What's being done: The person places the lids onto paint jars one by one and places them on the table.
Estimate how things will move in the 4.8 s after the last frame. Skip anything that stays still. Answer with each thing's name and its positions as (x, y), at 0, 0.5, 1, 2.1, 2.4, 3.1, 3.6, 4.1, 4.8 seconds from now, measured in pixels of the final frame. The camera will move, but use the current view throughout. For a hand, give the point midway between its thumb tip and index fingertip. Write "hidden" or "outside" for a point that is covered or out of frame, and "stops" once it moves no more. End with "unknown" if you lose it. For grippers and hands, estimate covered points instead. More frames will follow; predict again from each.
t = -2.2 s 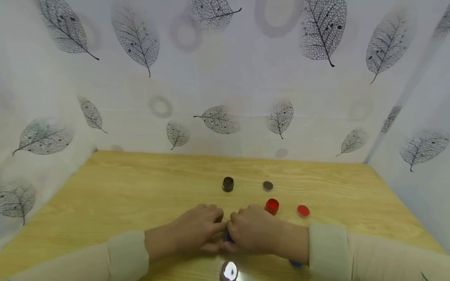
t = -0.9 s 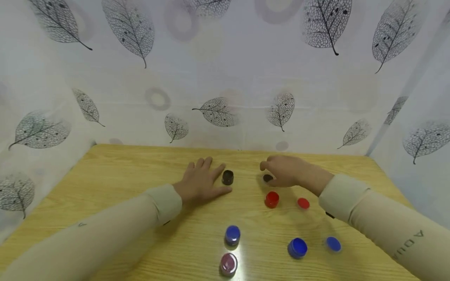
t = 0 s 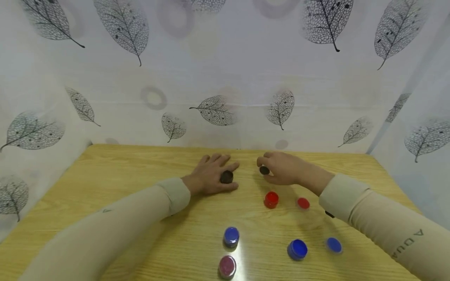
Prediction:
dark brown paint jar: (226, 177) (228, 183) (229, 187) (231, 203) (232, 203) (234, 199) (231, 205) (230, 211) (232, 205)
dark brown lid: (264, 170) (259, 165) (251, 169) (234, 198) (235, 199) (237, 196) (233, 203) (232, 210) (235, 203)
left hand: (238, 175) (239, 182) (235, 194) (241, 204) (240, 204) (240, 202) (239, 203) (240, 211) (240, 205)
right hand: (263, 173) (256, 168) (248, 173) (233, 200) (232, 202) (237, 202) (232, 204) (232, 208) (234, 205)

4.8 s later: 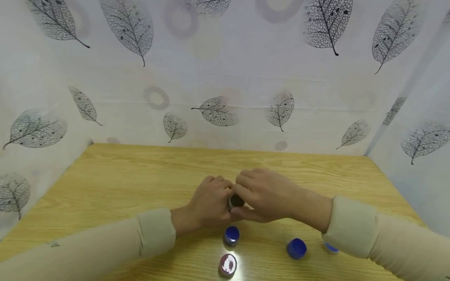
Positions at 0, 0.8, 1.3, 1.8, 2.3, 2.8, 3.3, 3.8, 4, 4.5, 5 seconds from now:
dark brown paint jar: (233, 204) (231, 214) (229, 217) (230, 214) (232, 203) (233, 203) (230, 217) (228, 216) (228, 211) (230, 204) (230, 206)
dark brown lid: (237, 201) (232, 211) (231, 210) (232, 211) (235, 199) (236, 200) (233, 208) (230, 212) (231, 208) (234, 202) (234, 205)
left hand: (241, 205) (241, 210) (240, 216) (241, 209) (240, 202) (240, 201) (240, 212) (242, 210) (240, 208) (238, 205) (236, 207)
right hand: (235, 203) (232, 211) (229, 213) (233, 211) (232, 200) (235, 203) (230, 215) (231, 211) (230, 210) (230, 202) (232, 205)

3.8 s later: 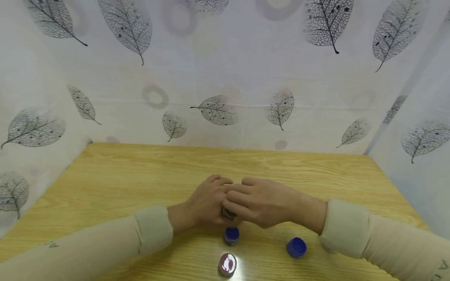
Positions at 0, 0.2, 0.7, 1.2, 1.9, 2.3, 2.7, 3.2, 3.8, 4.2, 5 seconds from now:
dark brown paint jar: (228, 215) (228, 210) (230, 203) (230, 205) (237, 207) (239, 210) (241, 216) stops
dark brown lid: (229, 212) (230, 207) (233, 201) (234, 204) (237, 205) (239, 208) (242, 211) stops
red paint jar: hidden hidden hidden hidden hidden hidden hidden (270, 199) (265, 192) (251, 189) (251, 189)
left hand: (242, 209) (240, 207) (238, 204) (235, 207) (231, 208) (226, 207) (221, 202) (218, 198) (225, 194) (231, 192) (252, 189)
right hand: (231, 210) (229, 209) (229, 202) (232, 205) (238, 209) (240, 212) (246, 208) (268, 197) (272, 195) (259, 192) (299, 203)

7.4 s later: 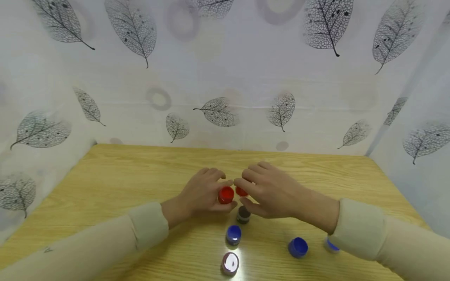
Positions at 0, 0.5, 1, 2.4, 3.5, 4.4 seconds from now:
red paint jar: (226, 195) (225, 201) (227, 204) (228, 209) (228, 201) (228, 204)
red lid: (242, 190) (231, 194) (230, 200) (230, 206) (231, 198) (231, 200)
left hand: (233, 195) (232, 200) (238, 201) (240, 206) (239, 199) (240, 201)
right hand: (240, 194) (228, 197) (227, 201) (235, 201) (226, 201) (233, 196)

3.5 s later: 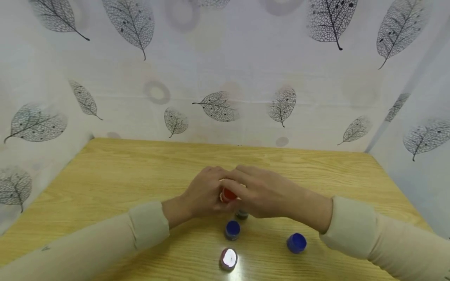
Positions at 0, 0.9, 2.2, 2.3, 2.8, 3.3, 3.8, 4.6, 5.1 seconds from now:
red paint jar: (227, 197) (227, 200) (233, 197) (232, 198) (230, 203) (231, 198) (235, 198) (230, 211) (230, 209)
red lid: (230, 194) (230, 196) (236, 193) (235, 192) (232, 198) (234, 194) (238, 196) (231, 207) (233, 204)
left hand: (238, 195) (239, 197) (241, 200) (242, 201) (241, 200) (241, 197) (242, 200) (242, 213) (241, 208)
right hand: (225, 196) (232, 191) (234, 196) (232, 195) (228, 200) (232, 198) (234, 200) (228, 207) (231, 205)

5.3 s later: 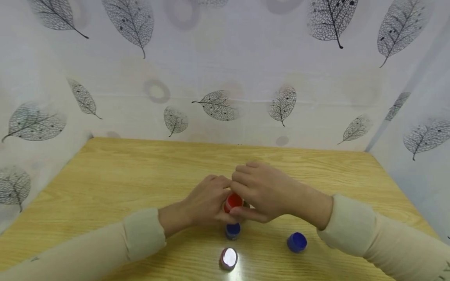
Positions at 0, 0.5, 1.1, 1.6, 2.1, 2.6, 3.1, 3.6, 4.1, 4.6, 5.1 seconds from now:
red paint jar: (231, 206) (234, 201) (235, 208) (234, 216) (237, 213) (235, 215) (237, 209) (239, 215) (253, 197) (262, 196) (264, 198)
red lid: (235, 201) (237, 199) (237, 205) (238, 212) (241, 208) (240, 211) (243, 204) (247, 210) (256, 192) (264, 192) (265, 194)
left hand: (239, 210) (241, 203) (246, 215) (247, 216) (247, 216) (249, 215) (248, 212) (250, 219) (236, 205) (219, 203) (225, 209)
right hand: (234, 202) (235, 202) (230, 212) (233, 215) (236, 212) (238, 208) (239, 204) (246, 210) (256, 195) (265, 196) (278, 198)

